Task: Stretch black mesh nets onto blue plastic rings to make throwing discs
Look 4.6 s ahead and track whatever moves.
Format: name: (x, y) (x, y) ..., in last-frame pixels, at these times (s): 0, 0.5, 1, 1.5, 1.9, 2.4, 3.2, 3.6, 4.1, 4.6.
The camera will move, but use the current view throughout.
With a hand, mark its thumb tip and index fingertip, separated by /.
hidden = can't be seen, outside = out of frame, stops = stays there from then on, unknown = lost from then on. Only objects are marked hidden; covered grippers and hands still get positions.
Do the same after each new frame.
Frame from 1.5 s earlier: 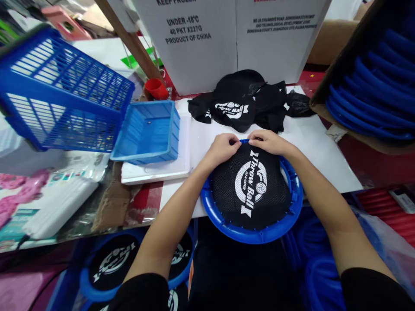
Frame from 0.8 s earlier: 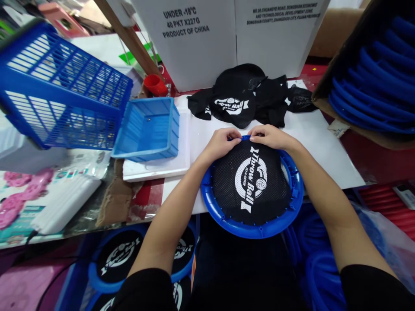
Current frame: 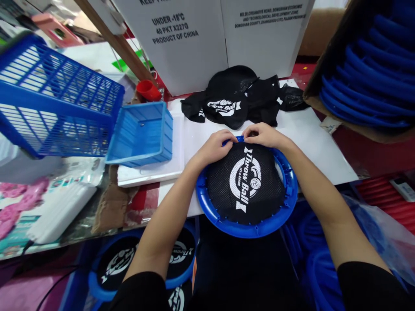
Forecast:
blue ring with black Throw Ball mesh net: (247, 186) (246, 181) (256, 175) (247, 191) (246, 192) (249, 186) (248, 184) (249, 184) (246, 185) (245, 185)
left hand: (232, 143)/(238, 144) (232, 141)/(230, 144) (220, 164)/(216, 154) (244, 172)/(243, 154) (235, 163)/(232, 163) (230, 147)/(230, 149) (229, 143)/(227, 147) (228, 143)/(227, 148) (226, 142)/(229, 146) (226, 142)/(230, 142)
right hand: (245, 141)/(244, 142) (248, 143)/(246, 143) (260, 137)/(264, 137) (243, 163)/(247, 159) (251, 159)/(254, 156) (248, 142)/(249, 143) (248, 139)/(252, 142) stops

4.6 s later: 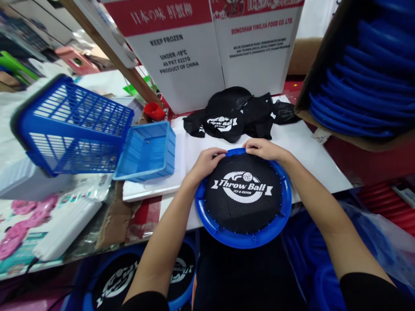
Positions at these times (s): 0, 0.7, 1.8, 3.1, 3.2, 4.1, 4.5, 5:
left hand: (225, 155)/(228, 155) (224, 154)/(230, 153) (226, 153)/(225, 148) (237, 164)/(239, 160) (235, 163)/(237, 163) (231, 157)/(235, 155) (231, 157)/(235, 155) (227, 163)/(231, 157)
right hand: (246, 151)/(250, 155) (248, 151)/(249, 154) (240, 163)/(234, 162) (240, 160)/(242, 160) (240, 161)/(241, 161) (238, 154)/(237, 156) (238, 154)/(239, 156) (240, 155)/(240, 158)

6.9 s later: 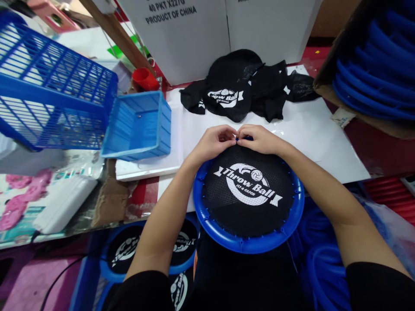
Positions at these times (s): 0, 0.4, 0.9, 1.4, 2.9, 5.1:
blue ring with black Throw Ball mesh net: (249, 194) (249, 192) (249, 192) (248, 192) (248, 193) (241, 171)
left hand: (236, 142)/(238, 136) (233, 141)/(239, 137) (233, 141)/(239, 140) (236, 149)/(237, 151) (230, 149)/(230, 152) (222, 141)/(242, 131)
right hand: (237, 141)/(243, 144) (237, 141)/(242, 143) (238, 142)/(240, 143) (244, 146)/(243, 148) (257, 135)/(251, 139) unknown

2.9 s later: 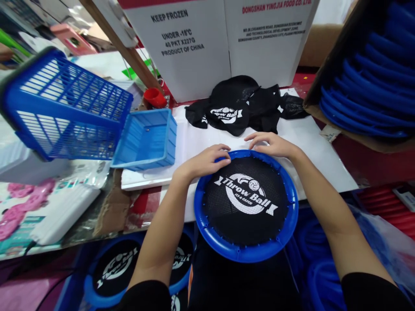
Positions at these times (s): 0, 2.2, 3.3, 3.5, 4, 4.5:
blue ring with black Throw Ball mesh net: (246, 203) (240, 182) (226, 200) (233, 191) (239, 185) (237, 204)
smooth blue plastic cover ring: hidden hidden (241, 165) (231, 185) (239, 182) (234, 192)
left hand: (230, 161)/(230, 164) (222, 154)/(241, 145) (212, 201)/(204, 186) (213, 204)/(204, 195) (201, 236)/(200, 226) (224, 261)/(220, 220)

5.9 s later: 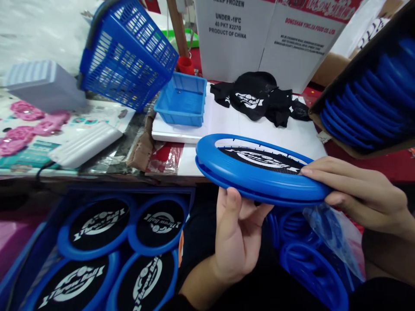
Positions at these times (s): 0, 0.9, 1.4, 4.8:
blue ring with black Throw Ball mesh net: (261, 175) (272, 177) (275, 178) (251, 179)
smooth blue plastic cover ring: (263, 165) (278, 169) (284, 170) (254, 178)
left hand: (231, 180)/(229, 158) (248, 181)/(243, 160) (251, 182)/(245, 159) unknown
right hand: (323, 200)/(307, 168) (332, 205)/(306, 176) (337, 208)/(315, 180) (254, 222)/(252, 209)

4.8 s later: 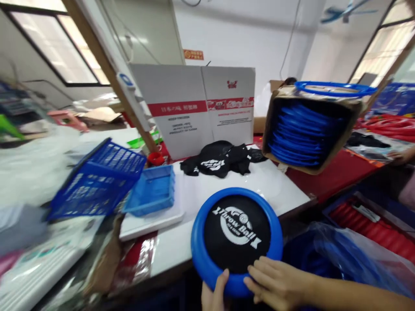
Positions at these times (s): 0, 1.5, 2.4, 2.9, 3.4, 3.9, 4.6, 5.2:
blue ring with black Throw Ball mesh net: (237, 239) (235, 249) (228, 263) outside outside outside (226, 299) (213, 305)
smooth blue plastic cover ring: (237, 238) (235, 247) (228, 261) (216, 307) outside outside (225, 293) (213, 305)
right hand: (253, 302)/(246, 281) (266, 289)/(259, 274) (265, 272)/(263, 257) (271, 266)/(265, 235) outside/(230, 304) outside (245, 298)/(239, 290) (247, 300)/(235, 282)

